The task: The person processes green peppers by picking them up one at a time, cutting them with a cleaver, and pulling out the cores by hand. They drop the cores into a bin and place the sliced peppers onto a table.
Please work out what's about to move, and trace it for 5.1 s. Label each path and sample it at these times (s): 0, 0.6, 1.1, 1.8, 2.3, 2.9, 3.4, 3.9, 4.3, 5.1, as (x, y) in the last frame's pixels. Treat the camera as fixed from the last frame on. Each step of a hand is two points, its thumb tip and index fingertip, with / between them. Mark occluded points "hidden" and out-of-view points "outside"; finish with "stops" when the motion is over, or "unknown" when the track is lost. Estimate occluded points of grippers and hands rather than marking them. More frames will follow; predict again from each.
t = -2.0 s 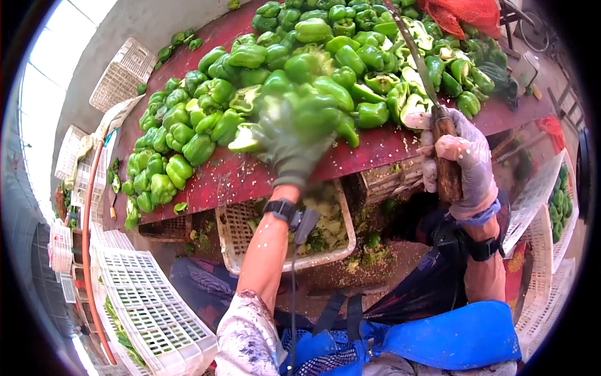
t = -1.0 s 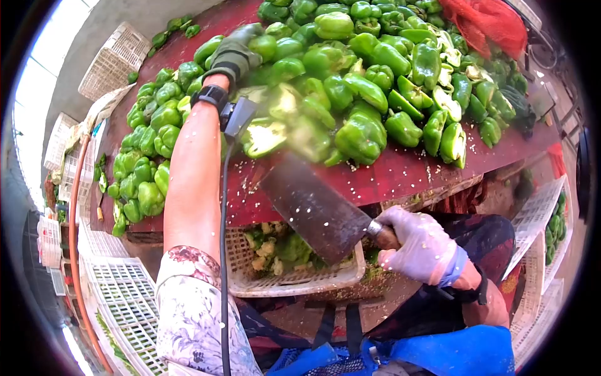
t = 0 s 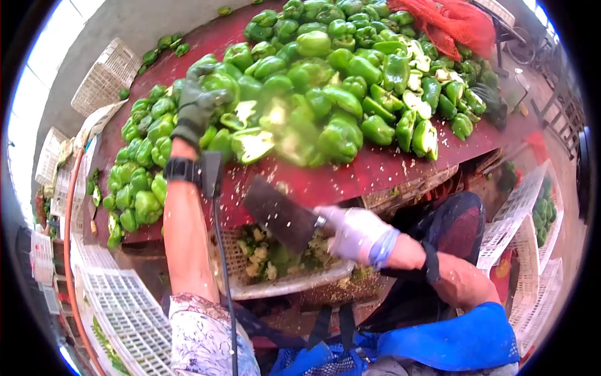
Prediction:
cleaver with wooden handle: (282, 216) (241, 194) (231, 203) (234, 206) (198, 197) (193, 191) (150, 198) (129, 218) (140, 218) (201, 179)
green bell pepper: (216, 94) (248, 179) (252, 177) (244, 169) stops
green bell pepper: (187, 167) (187, 167) (187, 167) (187, 166) (215, 182) (199, 195) (187, 209) (187, 209) hidden hidden
light green bell pepper: (160, 188) (160, 188) (160, 188) (160, 188) (160, 188) (160, 188) (160, 188) (160, 188) (160, 190) (184, 168)
round green bell pepper: (146, 207) (146, 207) (146, 207) (146, 207) (146, 207) (146, 207) (146, 207) (146, 205) (142, 203) (134, 199)
left hand: (222, 94)/(212, 71) (249, 209)/(220, 183) (241, 209)/(223, 189) (182, 162)/(178, 156) (198, 187)/(196, 180) (199, 187)/(196, 186) (164, 209)/(163, 207) (140, 220)/(142, 218) (146, 216)/(159, 225) (194, 169)/(182, 164)
right hand: (333, 238)/(320, 210) (313, 230)/(283, 201) (282, 233)/(261, 200) (286, 233)/(258, 198) (263, 238)/(233, 209) (239, 214)/(212, 186) (192, 225)/(166, 196) (154, 226)/(134, 209) (159, 228)/(152, 211) (244, 195)/(211, 175)

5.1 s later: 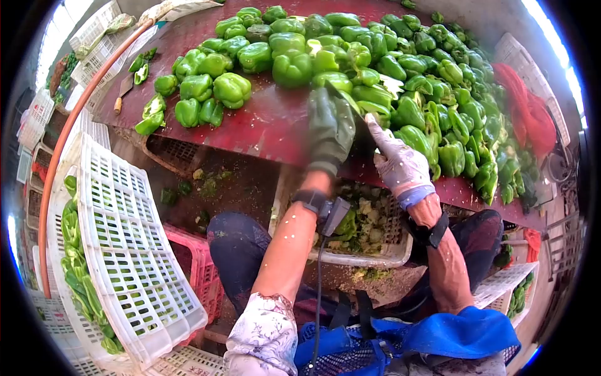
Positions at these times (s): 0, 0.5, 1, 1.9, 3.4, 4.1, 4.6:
cleaver with wooden handle: (349, 115) (372, 99) (338, 108) (310, 71) (379, 68) (354, 83) (253, 51)
light green bell pepper: (340, 94) (338, 111) hidden hidden hidden hidden hidden
large lobed green bell pepper: (292, 68) (296, 66) (292, 110) (295, 93) (339, 114) stops
round green bell pepper: (232, 89) (232, 89) (232, 89) (232, 89) (232, 89) (232, 89) (246, 82)
left hand: (338, 101)/(320, 89) (305, 77)/(282, 52) (295, 134)/(274, 85) (270, 86)/(263, 75) (273, 101)/(267, 97) (300, 70)/(292, 58) (227, 76)/(228, 79)
right hand: (385, 153)/(369, 118) (396, 161)/(401, 114) (370, 170)/(371, 124) (335, 128)/(334, 83) (392, 130)/(410, 89) (369, 148)/(383, 106) (278, 94)/(273, 57)

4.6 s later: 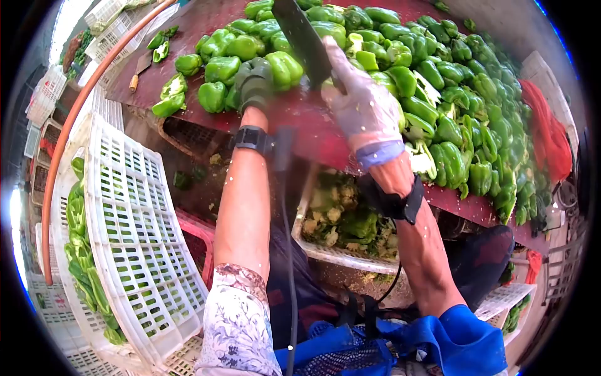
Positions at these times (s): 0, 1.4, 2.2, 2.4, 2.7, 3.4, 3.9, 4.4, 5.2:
cleaver with wooden handle: (302, 39) (271, 102) (255, 108) (253, 105) (316, 102) (293, 87) (218, 83) (249, 103) (320, 85)
round green bell pepper: (284, 70) (293, 91) (293, 91) (293, 91) hidden hidden hidden hidden hidden
small green bell pepper: (212, 96) (215, 96) (256, 101) (258, 100) (303, 96) (273, 92) hidden hidden hidden
green bell pepper: (223, 70) (223, 70) (223, 70) (223, 70) (223, 70) (237, 86) (232, 91) (254, 88) (290, 101)
left hand: (260, 61)/(260, 64) (204, 80)/(202, 77) (234, 100)/(233, 98) (242, 99)/(239, 97) (290, 88)/(285, 89) (249, 99)/(225, 62) (241, 106)/(228, 88) (256, 105)/(243, 85) (259, 54)/(244, 32)
right hand: (326, 91)/(324, 49) (307, 146)/(300, 103) (284, 128)/(280, 111) (288, 132)/(281, 108) (339, 141)/(335, 100) (327, 139)/(320, 94) (247, 105)/(246, 94) (271, 114)/(274, 110) (349, 144)/(347, 103)

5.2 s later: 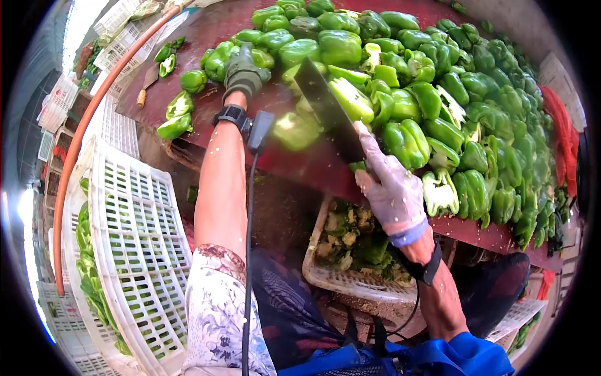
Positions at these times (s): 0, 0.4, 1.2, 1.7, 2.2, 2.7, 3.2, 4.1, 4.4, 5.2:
cleaver with wooden handle: (331, 111) (296, 158) (322, 152) (243, 94) (246, 129) (287, 115) (469, 88) (507, 176) (495, 176) (493, 178)
green bell pepper: (255, 59) (222, 70) (261, 131) (258, 128) (249, 127) (223, 157) (242, 132) hidden hidden hidden
green pepper half: hidden hidden hidden hidden hidden hidden hidden (427, 217) (403, 230) (456, 218)
left hand: (266, 69)/(248, 45) (210, 90)/(214, 71) (245, 126)/(244, 115) (232, 133)/(237, 130) (248, 128)/(242, 119) (224, 142)/(225, 133) (258, 153)/(247, 114) (420, 223)/(437, 177) (427, 222)/(450, 195) (462, 225)/(467, 188)
right hand: (363, 178)/(361, 132) (334, 216)/(326, 167) (357, 229)/(364, 180) (287, 174)/(276, 118) (278, 180)/(267, 146) (303, 153)/(305, 115) (434, 187)/(441, 166) (489, 238)/(489, 236) (479, 250)/(479, 246) (483, 243)/(481, 233)

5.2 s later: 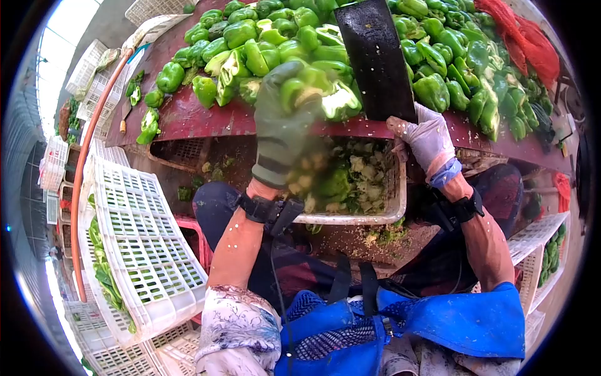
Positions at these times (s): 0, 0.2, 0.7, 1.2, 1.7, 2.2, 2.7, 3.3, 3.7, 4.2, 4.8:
cleaver with wooden handle: (376, 61) (381, 57) (314, 139) (332, 113) (400, 57) (404, 78) stops
green pepper half: (302, 92) (302, 94) (308, 95) (314, 96) (320, 98) (344, 135) (327, 171) (327, 174) (327, 177) (321, 167) (339, 134)
left hand: (316, 97)/(295, 65) (313, 92)/(296, 62) (319, 129)/(320, 115) (307, 104)/(335, 98) (310, 90)/(326, 74) (358, 133)/(358, 117) (341, 158)/(337, 134) (320, 153)/(332, 150) (318, 154)/(327, 149) (339, 168)/(332, 148) (309, 145)/(326, 128)
right hand: (388, 118)/(387, 113) (392, 118)/(394, 113) (399, 136)/(370, 99) (410, 114)/(393, 89) (425, 73)/(428, 66) (359, 153)/(340, 124) (336, 194)/(328, 165) (334, 187)/(339, 175) (343, 155)/(348, 145) (344, 181)/(333, 159) (363, 124)/(354, 121)

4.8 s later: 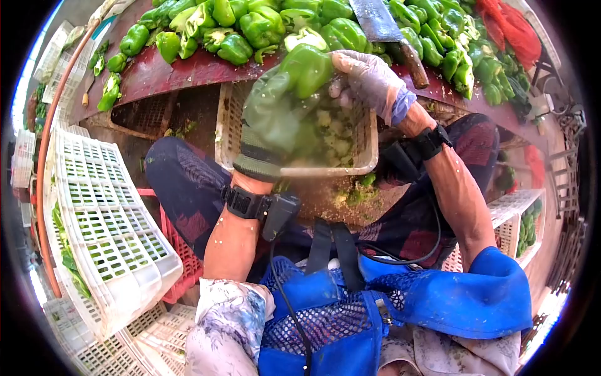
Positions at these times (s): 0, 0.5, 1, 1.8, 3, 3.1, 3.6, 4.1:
green pepper half: (307, 70) (320, 81) (338, 32) (308, 92) hidden hidden hidden hidden
cut green pepper piece: hidden hidden hidden hidden (174, 38) (171, 42) (155, 44) (209, 84)
left hand: (274, 78)/(292, 64) (288, 76)/(307, 70) (293, 76)/(294, 66) (262, 79)/(291, 72) (160, 74)/(172, 68) (161, 69)/(173, 64) (140, 67)/(161, 58) (197, 70)/(204, 73)
right hand: (333, 60)/(323, 61) (331, 57)/(317, 67) (325, 56)/(319, 24) (302, 57)/(296, 50) (185, 36)/(182, 33) (174, 38)/(166, 33) (163, 48)/(150, 43) (214, 86)/(194, 69)

